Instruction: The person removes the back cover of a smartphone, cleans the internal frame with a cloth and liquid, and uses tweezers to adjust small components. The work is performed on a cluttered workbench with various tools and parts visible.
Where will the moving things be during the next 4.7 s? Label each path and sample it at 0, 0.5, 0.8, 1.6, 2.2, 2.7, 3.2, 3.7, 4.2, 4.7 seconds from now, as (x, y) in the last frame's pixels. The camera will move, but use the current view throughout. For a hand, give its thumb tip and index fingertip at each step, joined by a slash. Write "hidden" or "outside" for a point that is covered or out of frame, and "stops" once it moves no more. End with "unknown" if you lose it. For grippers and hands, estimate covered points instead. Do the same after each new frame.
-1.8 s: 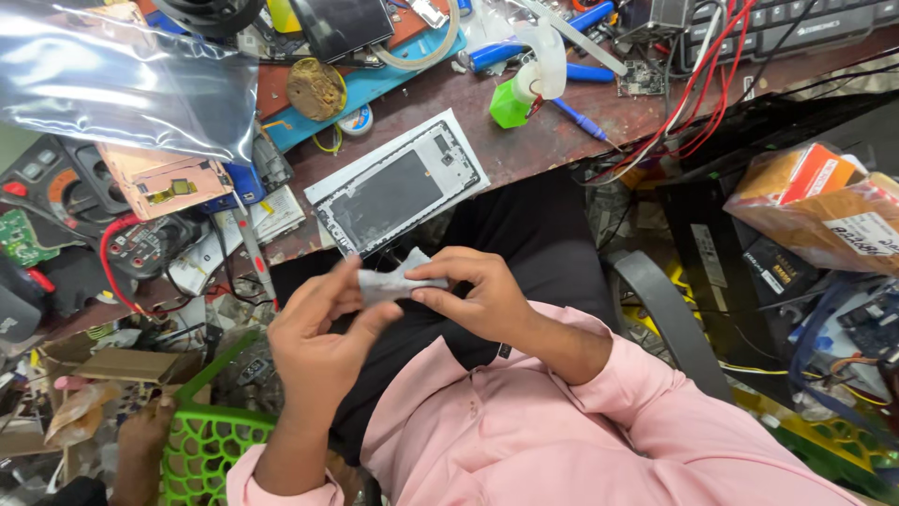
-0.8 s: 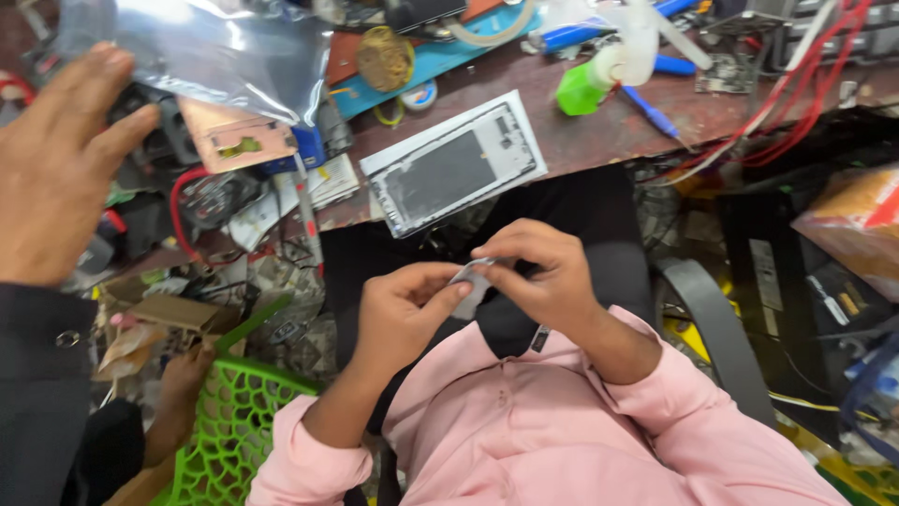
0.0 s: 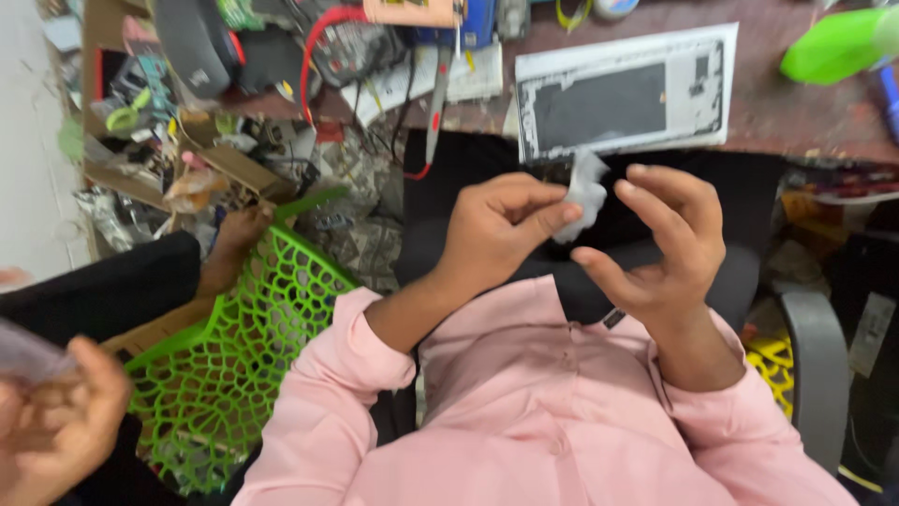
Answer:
small grey cleaning cloth: (584, 194) (574, 220) (589, 228) (604, 221) (598, 222) (576, 216) (556, 205) (567, 217) (562, 238) (561, 238)
green spray bottle with white nozzle: (840, 48) (840, 48) (840, 48) (840, 48) (840, 48) (840, 48) (709, 163) (602, 258) stops
left hand: (570, 215)/(568, 202) (582, 248)/(567, 183) (570, 216)/(576, 193) (587, 240)/(592, 204) (580, 220)/(583, 189) (568, 223)/(574, 190) (555, 216)/(556, 185) (570, 221)/(578, 195) (564, 242)/(580, 223) (562, 242)/(579, 226)
right hand: (582, 235)/(620, 195) (591, 238)/(601, 220) (620, 225)/(620, 195) (609, 237)/(616, 218) (592, 225)/(613, 226) (728, 177)/(773, 165) unknown

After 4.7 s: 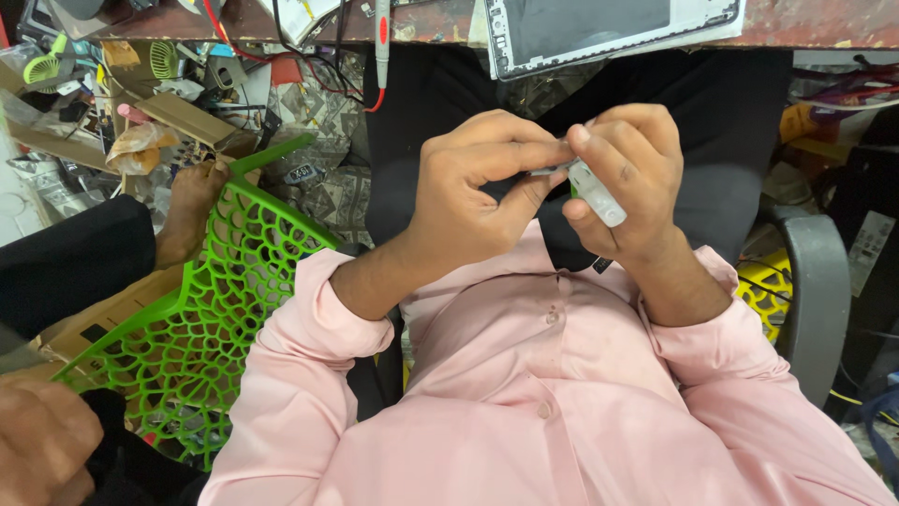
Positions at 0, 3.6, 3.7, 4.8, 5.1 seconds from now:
small grey cleaning cloth: (544, 170) (591, 160) (589, 158) (652, 113) (634, 96)
left hand: (545, 174)/(565, 153) (575, 160)/(552, 146) (572, 157)/(549, 143) (454, 68)/(421, 53) (553, 86)/(527, 15)

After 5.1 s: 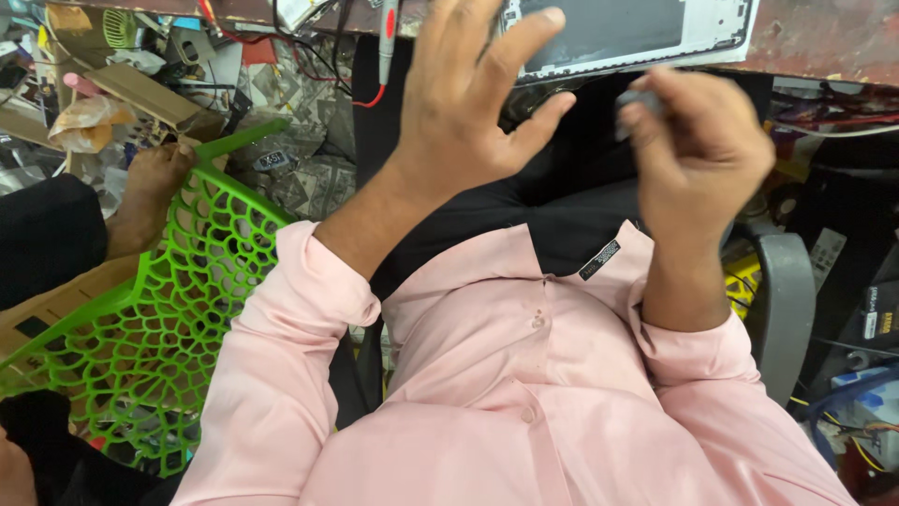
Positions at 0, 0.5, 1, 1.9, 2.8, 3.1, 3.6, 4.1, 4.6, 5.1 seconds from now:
small grey cleaning cloth: (635, 110) (700, 66) (719, 53) (756, 28) outside outside hidden hidden hidden hidden
left hand: (558, 93)/(544, 21) (537, 89)/(515, 1) (528, 91)/(504, 11) (528, 93)/(501, 7) (590, 94)/outside (589, 97)/outside (593, 91)/outside (592, 90)/outside (596, 89)/outside (599, 87)/outside
right hand: (637, 104)/(657, 75) (703, 68)/(703, 46) (630, 73)/(633, 66) (766, 17)/(782, 0) outside outside outside outside outside outside

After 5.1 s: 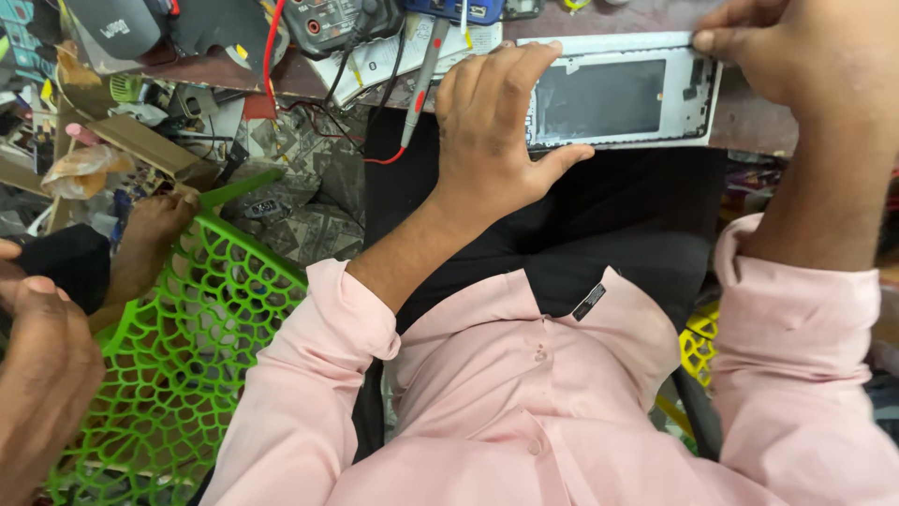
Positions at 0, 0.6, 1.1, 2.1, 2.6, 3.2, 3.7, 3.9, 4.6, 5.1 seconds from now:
small grey cleaning cloth: hidden hidden (728, 63) hidden hidden hidden hidden hidden hidden (602, 65)
left hand: (590, 154)/(554, 47) (587, 157)/(544, 52) (582, 154)/(548, 80) (576, 144)/(565, 113) (568, 151)/(560, 112) (571, 155)/(556, 123) (570, 156)/(564, 122) (564, 159)/(558, 128) (581, 141)/(563, 108) (515, 119)/(509, 59)
right hand: (698, 36)/(710, 28) (735, 44)/(727, 39) (748, 69)/(754, 47) (624, 42)/(626, 29) (541, 54)/(543, 41) (539, 58)/(537, 42) (521, 62)/(524, 55) (522, 58)/(529, 51) (647, 21)/outside (613, 76)/(620, 54)

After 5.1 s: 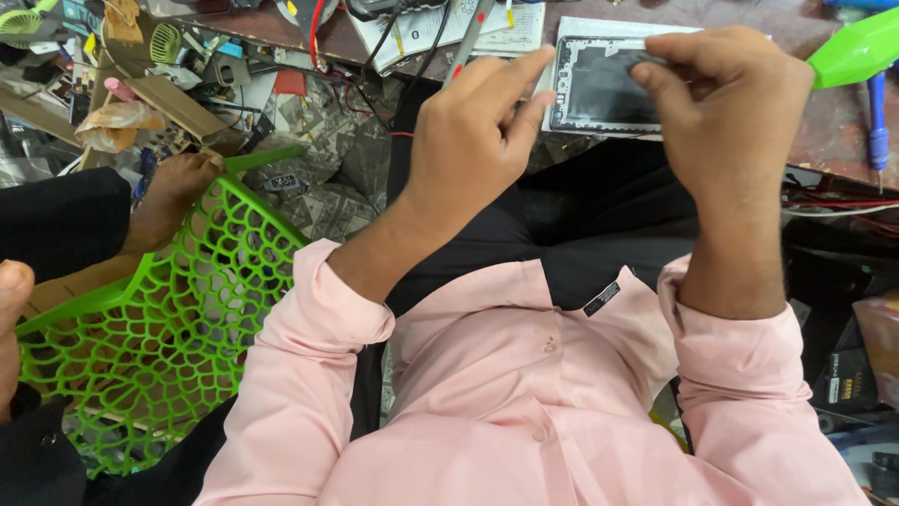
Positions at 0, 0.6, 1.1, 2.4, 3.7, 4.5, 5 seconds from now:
small grey cleaning cloth: (639, 60) (566, 47) (585, 68) (624, 130) (583, 130) hidden hidden
left hand: (547, 106)/(549, 44) (582, 145)/(555, 31) (584, 151)/(562, 25) (582, 154)/(567, 25) (585, 144)/(565, 26) (577, 144)/(556, 28) (556, 145)/(541, 24)
right hand: (649, 72)/(659, 51) (580, 44)/(581, 35) (600, 74)/(605, 55) (628, 135)/(642, 113) (599, 134)/(605, 137) (674, 141)/(678, 136) (700, 149)/(704, 135)

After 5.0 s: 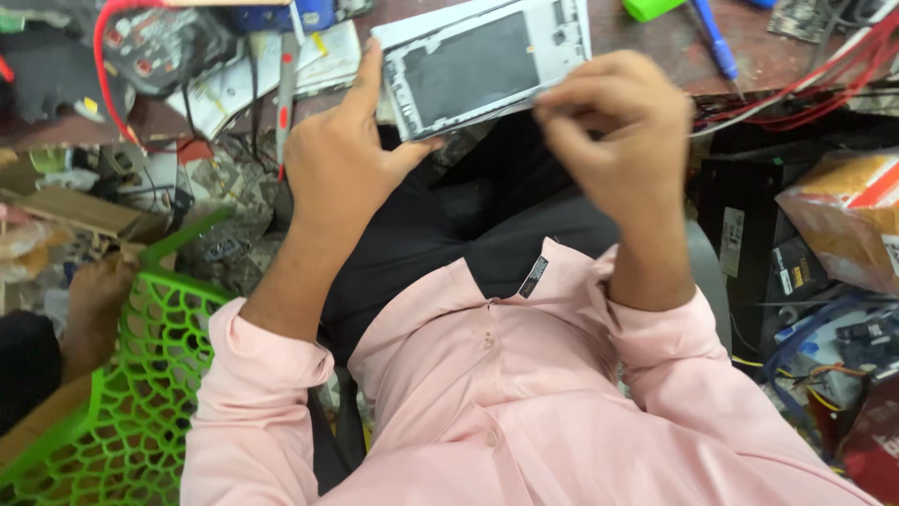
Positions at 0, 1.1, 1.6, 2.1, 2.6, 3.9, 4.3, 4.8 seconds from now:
left hand: (438, 144)/(370, 35) (481, 177)/(471, 130) (502, 165)/(508, 142) (519, 161)/(508, 74) (514, 150)/(502, 82) (497, 135)/(492, 85) (519, 121)/(529, 85) (518, 115)/(527, 88)

